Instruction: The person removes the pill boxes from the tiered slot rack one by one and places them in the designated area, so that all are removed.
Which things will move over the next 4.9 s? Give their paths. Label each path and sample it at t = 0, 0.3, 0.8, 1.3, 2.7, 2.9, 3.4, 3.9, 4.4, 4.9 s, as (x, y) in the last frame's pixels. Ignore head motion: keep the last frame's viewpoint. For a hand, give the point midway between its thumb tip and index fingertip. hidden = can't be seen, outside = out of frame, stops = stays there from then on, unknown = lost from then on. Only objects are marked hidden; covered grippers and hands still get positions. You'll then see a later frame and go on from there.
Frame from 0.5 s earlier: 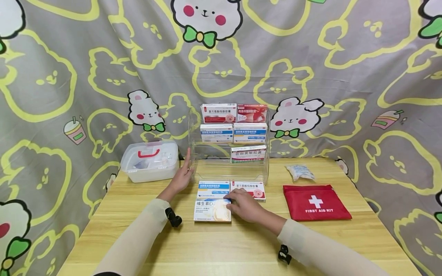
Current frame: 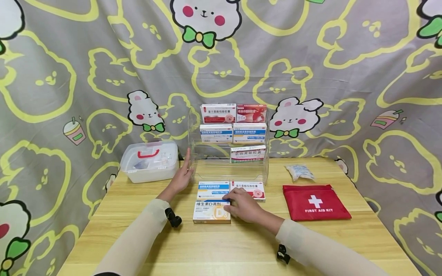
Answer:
right hand: (223, 205) (223, 204) (224, 202) (230, 191) (247, 154) (247, 150) (247, 149) (246, 149) (243, 150) (242, 146)

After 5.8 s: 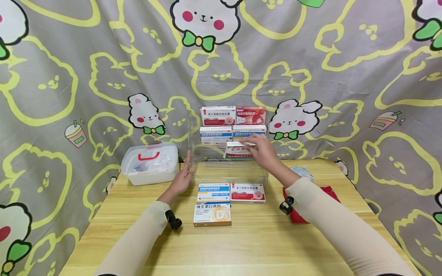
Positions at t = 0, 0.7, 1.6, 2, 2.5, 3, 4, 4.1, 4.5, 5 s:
white, pink and green pill box: (243, 151) (245, 166) (252, 197) (251, 204) (251, 210) (252, 214) stops
right hand: (242, 145) (243, 160) (249, 190) (248, 195) (248, 200) (248, 205) (246, 203) (246, 203) (246, 198) (244, 178)

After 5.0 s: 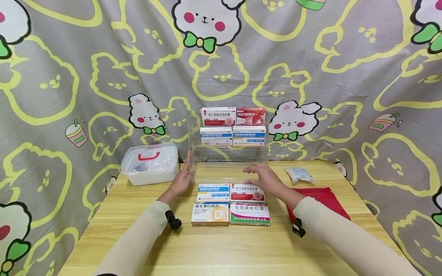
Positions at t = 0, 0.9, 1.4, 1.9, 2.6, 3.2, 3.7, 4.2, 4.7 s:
blue and white pill box: (216, 136) (216, 136) (216, 136) (216, 136) (217, 136) (216, 136) (217, 134) (217, 131) (217, 128)
right hand: (244, 178) (234, 145) (229, 131) (227, 128) (227, 128) (228, 130) (228, 128) (228, 125) (230, 122)

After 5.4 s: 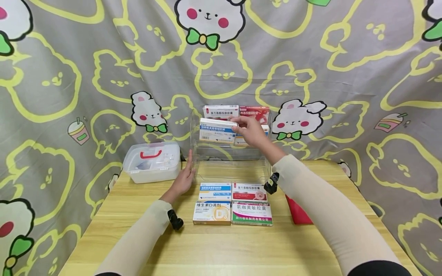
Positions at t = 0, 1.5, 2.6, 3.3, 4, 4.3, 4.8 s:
blue and white pill box: (218, 131) (220, 185) (213, 224) (211, 231) (211, 236) stops
right hand: (231, 125) (233, 177) (224, 214) (222, 222) (222, 228) stops

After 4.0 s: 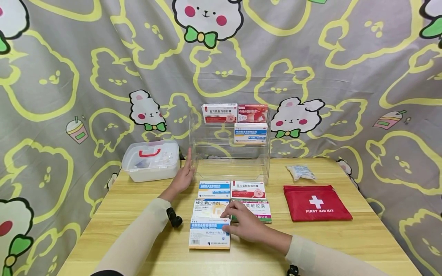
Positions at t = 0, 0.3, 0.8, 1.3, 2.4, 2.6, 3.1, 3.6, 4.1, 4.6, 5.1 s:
right hand: (221, 226) (221, 228) (220, 226) (221, 225) (234, 182) (236, 175) (239, 150) (248, 129) stops

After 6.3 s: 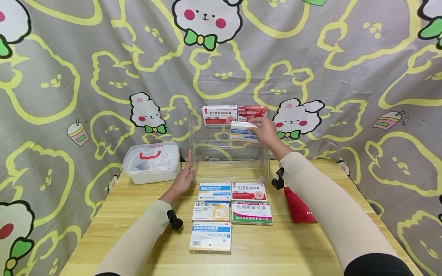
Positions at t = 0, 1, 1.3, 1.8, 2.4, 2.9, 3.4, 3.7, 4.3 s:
blue and white pill box: (247, 132) (246, 123) (245, 128) (244, 145) (247, 168) (252, 190) (256, 215) (256, 223) (253, 232)
right hand: (249, 125) (249, 116) (248, 121) (246, 137) (249, 162) (254, 183) (256, 204) (256, 212) (251, 222)

